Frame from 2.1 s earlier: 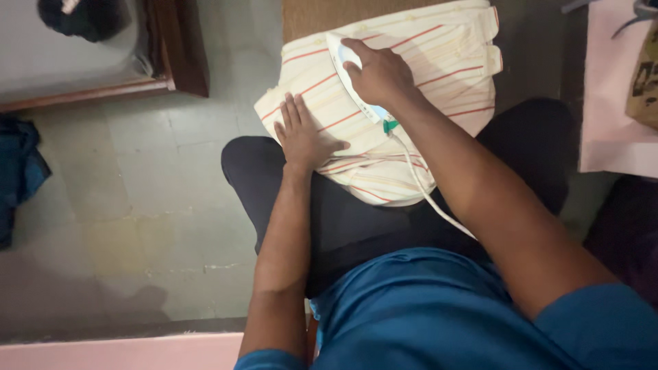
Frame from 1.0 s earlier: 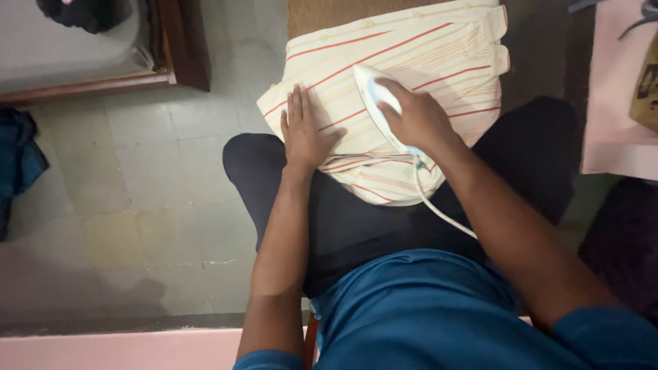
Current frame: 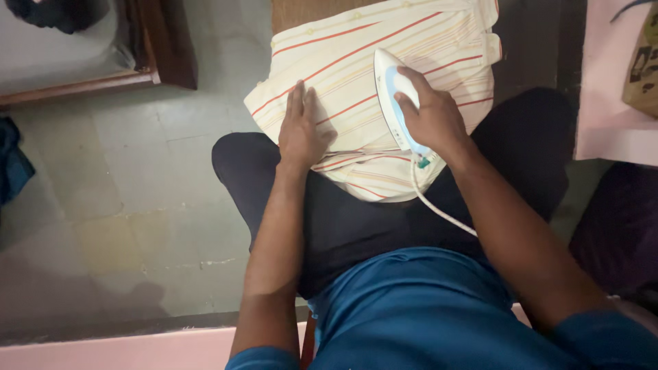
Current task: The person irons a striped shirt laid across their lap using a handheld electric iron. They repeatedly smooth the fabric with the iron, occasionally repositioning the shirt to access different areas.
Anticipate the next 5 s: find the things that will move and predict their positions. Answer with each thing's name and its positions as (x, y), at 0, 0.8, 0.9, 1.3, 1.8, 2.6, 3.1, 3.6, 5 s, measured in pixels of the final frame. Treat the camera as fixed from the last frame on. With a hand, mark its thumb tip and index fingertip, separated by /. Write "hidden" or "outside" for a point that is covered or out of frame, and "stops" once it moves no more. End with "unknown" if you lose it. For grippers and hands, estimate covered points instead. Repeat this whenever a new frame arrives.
white and blue electric iron: (401, 104) (409, 104) (404, 94) (390, 59) (399, 88) (403, 106) (388, 73) (390, 75) (401, 101)
left hand: (331, 134)/(309, 88) (330, 136)/(308, 90) (329, 136)/(308, 89) (332, 136)/(307, 90) (330, 137)/(306, 88) (334, 135)/(308, 93) (334, 135)/(307, 94) (333, 138)/(301, 90) (332, 141)/(296, 89)
right hand: (397, 99)/(402, 69) (403, 102)/(407, 65) (400, 89)/(404, 53) (382, 42)/(388, 6) (393, 81)/(399, 46) (396, 100)/(399, 66) (379, 60)/(384, 27) (383, 65)/(390, 33) (394, 90)/(400, 53)

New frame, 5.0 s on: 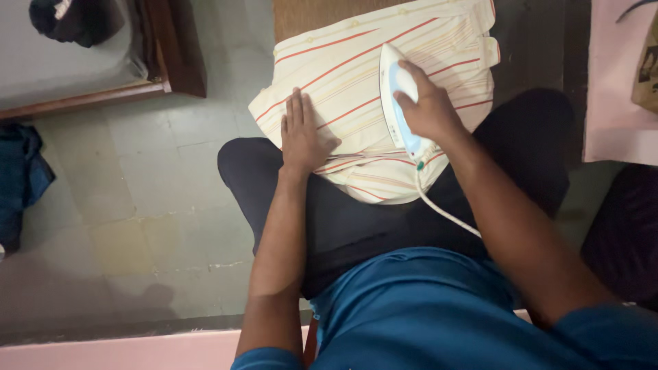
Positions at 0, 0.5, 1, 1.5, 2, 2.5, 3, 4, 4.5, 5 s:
white and blue electric iron: (404, 103) (385, 70) (378, 104) (369, 112) (327, 99) (395, 108) (445, 102) (487, 42) (513, 120) (401, 179)
left hand: (337, 144)/(302, 94) (342, 149)/(293, 95) (342, 149)/(288, 97) (332, 148)/(280, 104) (323, 147)/(272, 114) (326, 154)/(277, 115) (325, 154)/(272, 114) (320, 154)/(270, 112) (324, 152)/(274, 112) (328, 154)/(298, 110)
right hand: (396, 92)/(402, 56) (372, 60)/(377, 26) (365, 100)/(368, 69) (358, 113)/(355, 82) (306, 93)/(302, 66) (383, 103)/(382, 74) (438, 92)/(446, 63) (471, 79)/(527, 20) (582, 124)/(541, 106) (413, 173)/(417, 177)

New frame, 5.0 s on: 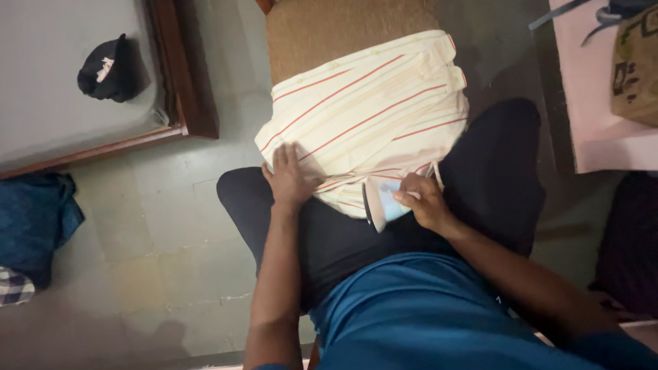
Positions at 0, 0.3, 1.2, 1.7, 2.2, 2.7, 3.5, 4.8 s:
white and blue electric iron: (389, 201) (391, 197) (378, 198) (386, 200) (358, 208) (366, 209) stops
left hand: (321, 180)/(291, 142) (322, 181)/(305, 171) (303, 163)/(297, 164) (297, 159)/(294, 162) (295, 163)/(291, 164) (297, 158)/(294, 158) (270, 134)/(264, 128) (260, 91)/(248, 90)
right hand: (399, 195)/(404, 199) (406, 193)/(408, 197) (395, 193)/(393, 192) (410, 183)/(403, 189) (380, 190)/(374, 195) (387, 173)/(378, 174) (460, 51)/(466, 46) (467, 10)/outside

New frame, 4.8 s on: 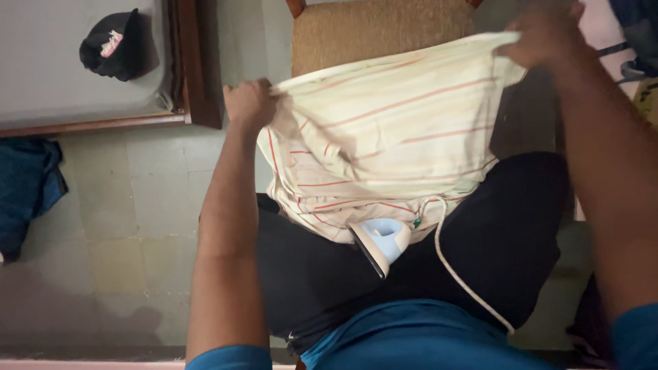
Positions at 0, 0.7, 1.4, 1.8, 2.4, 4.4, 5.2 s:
cream shirt with red stripes: (380, 139) (384, 122) (383, 121) (383, 119) (398, 117) (389, 119) (373, 116)
left hand: (279, 97)/(266, 94) (308, 65)/(294, 37) (325, 89)/(326, 88) (314, 74)/(312, 74) (313, 35)/(305, 33) (325, 40)/(313, 7) (278, 168)/(267, 167)

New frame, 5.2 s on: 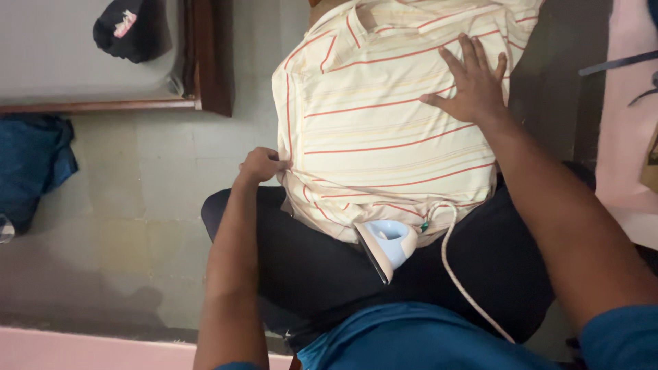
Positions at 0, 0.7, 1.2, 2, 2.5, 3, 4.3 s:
cream shirt with red stripes: (391, 118) (391, 113) (391, 112) (393, 110) (387, 106) (395, 108) (418, 112)
left hand: (289, 164)/(277, 162) (290, 182)/(280, 182) (279, 191)/(267, 187) (282, 165)/(272, 155) (306, 183)/(302, 174) (339, 112)/(314, 73) (366, 17)/(364, 7)
right hand: (423, 100)/(443, 47) (416, 78)/(443, 32) (415, 76)/(440, 33) (355, 39)/(355, 13) (334, 91)/(329, 47) (380, 95)/(401, 39) (527, 23)/(527, 17)

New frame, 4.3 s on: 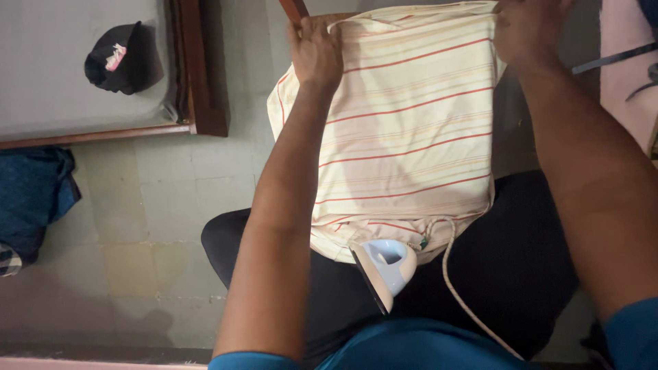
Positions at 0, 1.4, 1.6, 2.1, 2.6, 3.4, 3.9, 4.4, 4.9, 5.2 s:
white and blue electric iron: (383, 270) (383, 270) (383, 270) (389, 210) (382, 161) (424, 166) (487, 111) (368, 122) (346, 111) (387, 117)
cream shirt with red stripes: (399, 128) (375, 134) stops
left hand: (335, 38)/(332, 28) (304, 139)/(277, 117) (313, 166)/(293, 139) (316, 204)/(289, 150) (328, 202)/(278, 151) (333, 177)/(297, 130) (332, 177)/(291, 131) (331, 178)/(284, 143) (332, 179)/(280, 149) (334, 182)/(284, 143)
right hand: (508, 26)/(508, 20) (421, 136)/(445, 80) (419, 237)/(406, 190) (401, 226)/(401, 202) (373, 172)/(357, 150) (417, 166)/(419, 138) (480, 94)/(498, 68) (355, 130)/(347, 107) (321, 123)/(312, 109) (368, 120)/(361, 97)

